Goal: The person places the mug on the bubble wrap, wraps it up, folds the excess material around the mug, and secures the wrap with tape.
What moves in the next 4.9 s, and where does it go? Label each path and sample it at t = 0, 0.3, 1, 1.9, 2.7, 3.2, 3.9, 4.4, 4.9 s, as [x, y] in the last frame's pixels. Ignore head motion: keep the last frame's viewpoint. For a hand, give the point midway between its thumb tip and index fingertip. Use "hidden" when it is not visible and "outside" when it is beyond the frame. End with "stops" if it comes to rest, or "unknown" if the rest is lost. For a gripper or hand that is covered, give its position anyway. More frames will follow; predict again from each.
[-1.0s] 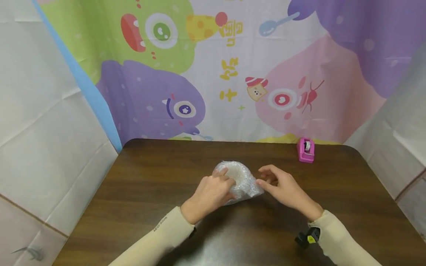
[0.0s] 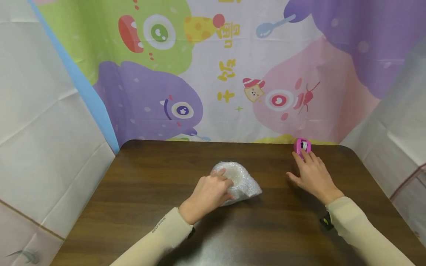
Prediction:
right hand: [284, 161] [291, 158] [296, 152] stops

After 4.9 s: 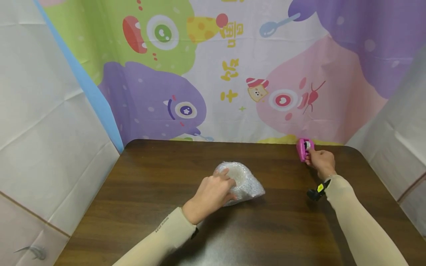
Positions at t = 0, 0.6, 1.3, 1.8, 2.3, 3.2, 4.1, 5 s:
right hand: [302, 150] [304, 152] [306, 153] [307, 157] [309, 162] [301, 153] [304, 152] [306, 157]

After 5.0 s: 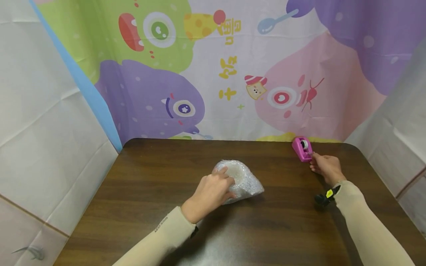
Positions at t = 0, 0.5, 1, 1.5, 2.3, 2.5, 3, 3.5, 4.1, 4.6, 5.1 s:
strip of clear tape: [311, 157] [311, 156] [310, 157] [311, 156] [311, 157] [311, 157] [313, 160] [304, 162] [275, 166] [252, 177] [235, 185]
right hand: [305, 155] [303, 156] [303, 157] [302, 157] [303, 157] [303, 157] [306, 160] [296, 161] [270, 164] [249, 176] [236, 188]

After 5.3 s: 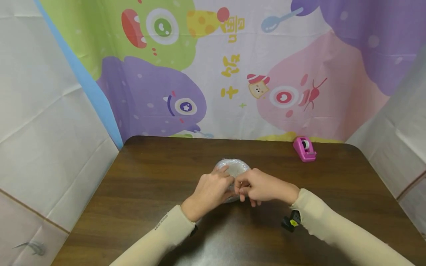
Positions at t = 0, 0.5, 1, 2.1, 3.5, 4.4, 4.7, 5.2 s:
left hand: [231, 187] [231, 188] [229, 186] [231, 187] [230, 186] [233, 185] [232, 186] [225, 173]
right hand: [236, 189] [235, 188] [235, 190] [244, 183] [248, 182] [248, 179] [252, 180] [252, 178]

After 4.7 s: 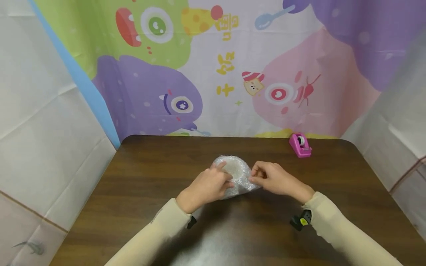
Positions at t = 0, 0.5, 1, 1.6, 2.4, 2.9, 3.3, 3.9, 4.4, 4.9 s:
left hand: [228, 183] [221, 170] [218, 171] [214, 168] [217, 171] [237, 189] [239, 190] [221, 190] [206, 183] [203, 173]
right hand: [248, 177] [248, 174] [247, 176] [240, 183] [241, 173] [229, 154] [226, 153] [235, 160] [240, 172] [240, 178]

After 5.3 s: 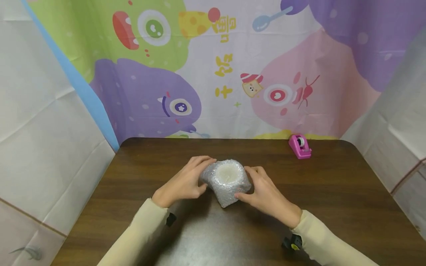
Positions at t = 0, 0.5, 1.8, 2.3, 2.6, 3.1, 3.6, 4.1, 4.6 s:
bubble-wrapped white mug: [227, 180] [227, 180] [212, 173] [207, 170] [204, 168] [201, 165] [199, 163] [196, 160] [193, 157]
left hand: [209, 170] [212, 172] [196, 165] [190, 162] [188, 160] [184, 157] [183, 154] [180, 152] [178, 149]
right hand: [237, 177] [234, 179] [219, 172] [214, 168] [211, 167] [208, 163] [206, 160] [203, 158] [199, 155]

